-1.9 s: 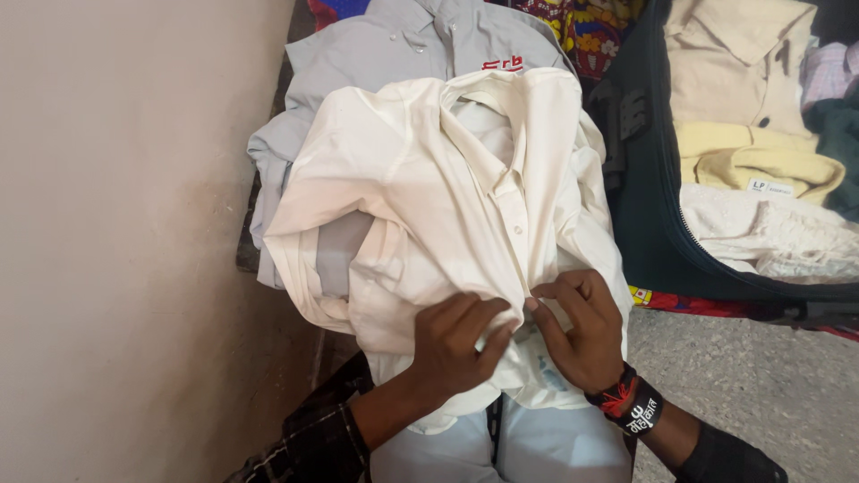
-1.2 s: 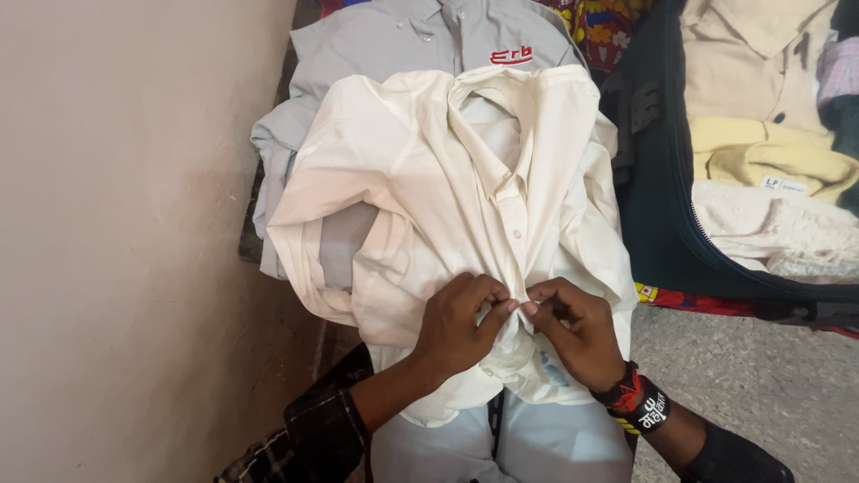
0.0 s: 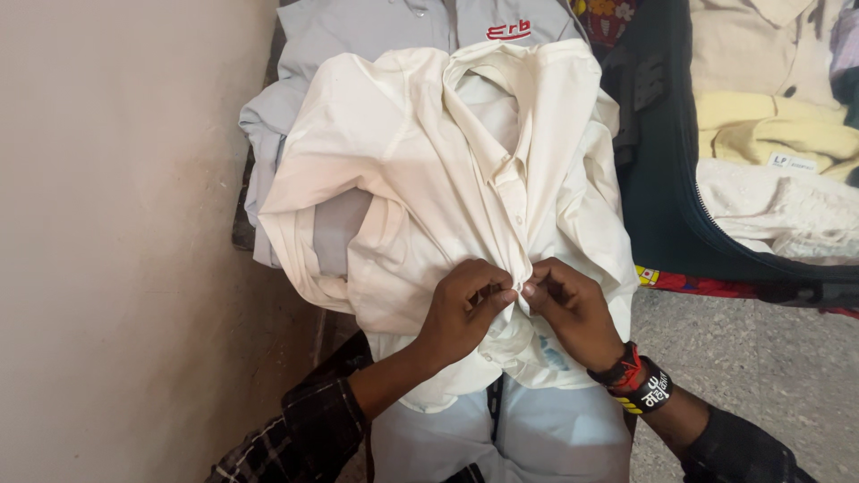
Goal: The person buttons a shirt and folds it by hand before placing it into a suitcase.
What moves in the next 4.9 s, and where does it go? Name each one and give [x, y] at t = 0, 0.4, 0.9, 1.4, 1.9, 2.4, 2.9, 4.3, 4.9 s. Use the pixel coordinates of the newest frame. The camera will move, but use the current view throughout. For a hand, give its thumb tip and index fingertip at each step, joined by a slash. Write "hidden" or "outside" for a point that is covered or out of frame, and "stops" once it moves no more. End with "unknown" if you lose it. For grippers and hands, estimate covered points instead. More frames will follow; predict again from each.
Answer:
white button-up shirt with blue stains: [464, 217] [464, 216] [467, 220] [470, 229] [468, 232] stops
left hand: [512, 295]/[505, 290] [516, 298]/[509, 293] [515, 300]/[510, 297] [537, 346]/[528, 339] [520, 292]/[502, 291] [517, 290]/[504, 296] [521, 296]/[500, 302] [529, 315]/[518, 297] [514, 299]/[506, 294]
right hand: [526, 290]/[521, 287] [524, 292]/[521, 291] [532, 285]/[537, 266] [534, 274]/[546, 265] [531, 288]/[526, 284] [531, 283]/[526, 282] [529, 285]/[522, 283] [539, 276]/[543, 273] [535, 280]/[536, 283]

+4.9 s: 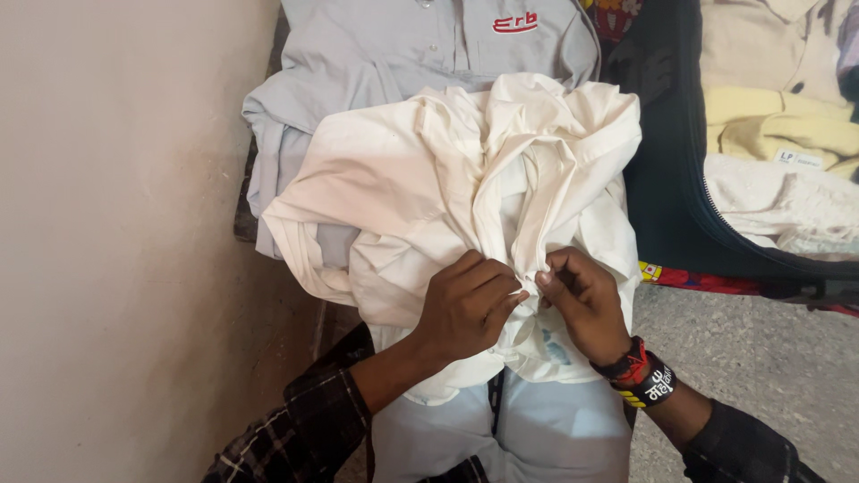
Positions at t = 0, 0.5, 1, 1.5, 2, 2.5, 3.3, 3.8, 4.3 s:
white button-up shirt with blue stains: [472, 233] [471, 232] [475, 230] [480, 230] [491, 227] [478, 234] [456, 177] [476, 175] [470, 201]
left hand: [521, 294]/[512, 290] [517, 296]/[512, 287] [528, 324]/[524, 317] [486, 273]/[447, 225] [376, 221]/[385, 214] [313, 234]/[310, 218] [343, 183]/[318, 147] [352, 251]/[355, 253] [343, 258]/[311, 208]
right hand: [540, 277]/[542, 280] [536, 282]/[532, 287] [555, 260]/[548, 262] [576, 250]/[568, 231] [713, 249]/[716, 247] [754, 237]/[760, 244] [530, 224]/[524, 173] [515, 347]/[506, 324] [532, 415]/[521, 368]

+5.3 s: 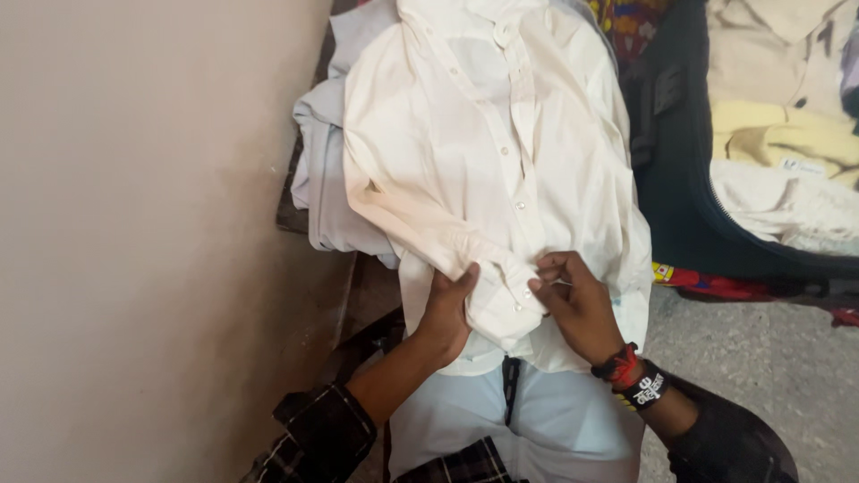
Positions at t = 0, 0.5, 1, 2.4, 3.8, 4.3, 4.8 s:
white button-up shirt with blue stains: [497, 181] [489, 188] [489, 194] [492, 200] [498, 189] [487, 179] [480, 182]
left hand: [475, 268]/[469, 245] [500, 308]/[482, 264] [510, 315]/[485, 269] [454, 284]/[435, 264] [498, 302]/[487, 285] [503, 302]/[510, 283] [459, 265]/[494, 259]
right hand: [532, 286]/[539, 268] [525, 314]/[524, 283] [523, 320]/[522, 303] [600, 270]/[598, 270] [616, 292]/[628, 297] [543, 346]/[536, 299] [543, 317]/[548, 298]

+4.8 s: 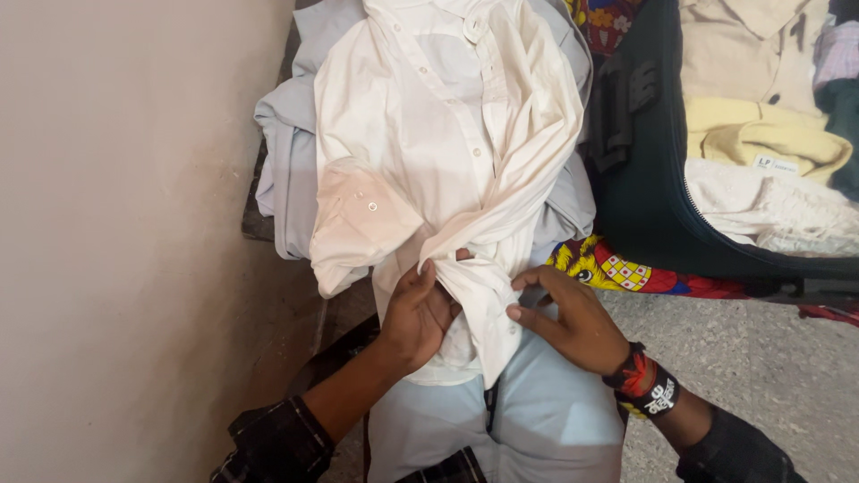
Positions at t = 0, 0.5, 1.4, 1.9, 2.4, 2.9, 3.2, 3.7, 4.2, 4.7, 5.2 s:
left hand: [429, 261]/[465, 254] [421, 254]/[454, 249] [492, 315]/[479, 278] [505, 340]/[503, 320] [504, 334]/[502, 324] [502, 331]/[505, 320] [504, 337]/[507, 322] [501, 330]/[500, 316] [502, 333]/[499, 318] [501, 331]/[500, 319] [497, 336]/[494, 324]
right hand: [516, 311]/[521, 292] [507, 334]/[508, 312] [513, 319]/[517, 295] [508, 336]/[514, 303] [517, 326]/[518, 316] [523, 322]/[532, 327] [521, 322]/[530, 325] [516, 331]/[527, 326] [517, 328]/[537, 327] [519, 321]/[535, 318] [546, 305]/[549, 315]

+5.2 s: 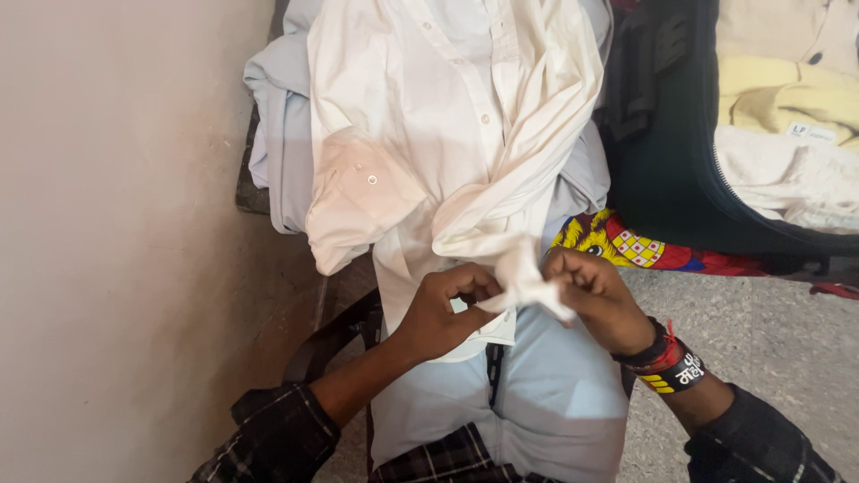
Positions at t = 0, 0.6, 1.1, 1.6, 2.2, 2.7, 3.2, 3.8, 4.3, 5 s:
white button-up shirt with blue stains: [452, 148] [469, 159] [468, 160] [466, 152] [467, 169] [464, 181] [462, 52] [455, 82] [454, 124] [450, 142]
left hand: [502, 313]/[499, 300] [519, 433]/[532, 413] [415, 225]/[370, 171] [244, 187]/[190, 146] [368, 75]/[332, 59] [324, 17]/[327, 14] unknown
right hand: [555, 282]/[556, 293] [595, 240]/[580, 229] [598, 229]/[587, 218] [600, 227]/[663, 166] [546, 115]/[582, 48] outside outside [542, 216]/[539, 207] [538, 238]/[547, 215] outside

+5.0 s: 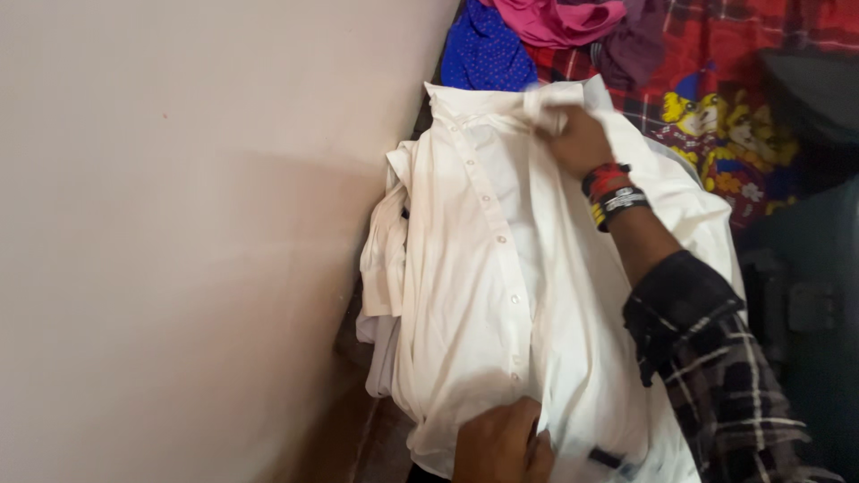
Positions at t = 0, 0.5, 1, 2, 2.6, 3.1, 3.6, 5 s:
white button-up shirt with blue stains: [537, 282] [516, 273] [529, 262] [539, 322] [536, 238] [537, 248] [549, 262] [511, 238]
left hand: [532, 428]/[527, 406] [498, 401]/[492, 396] [443, 360]/[421, 344] [351, 436]/[359, 439] [425, 287]/[412, 266] [566, 370]/[567, 316] [606, 410]/[600, 353] [580, 309]/[547, 252]
right hand: [530, 130]/[545, 109] [544, 189]/[543, 157] [611, 412]/[642, 379] outside/[760, 468] [702, 369]/[691, 346] [702, 435]/[703, 427] outside [596, 469]/[592, 434]

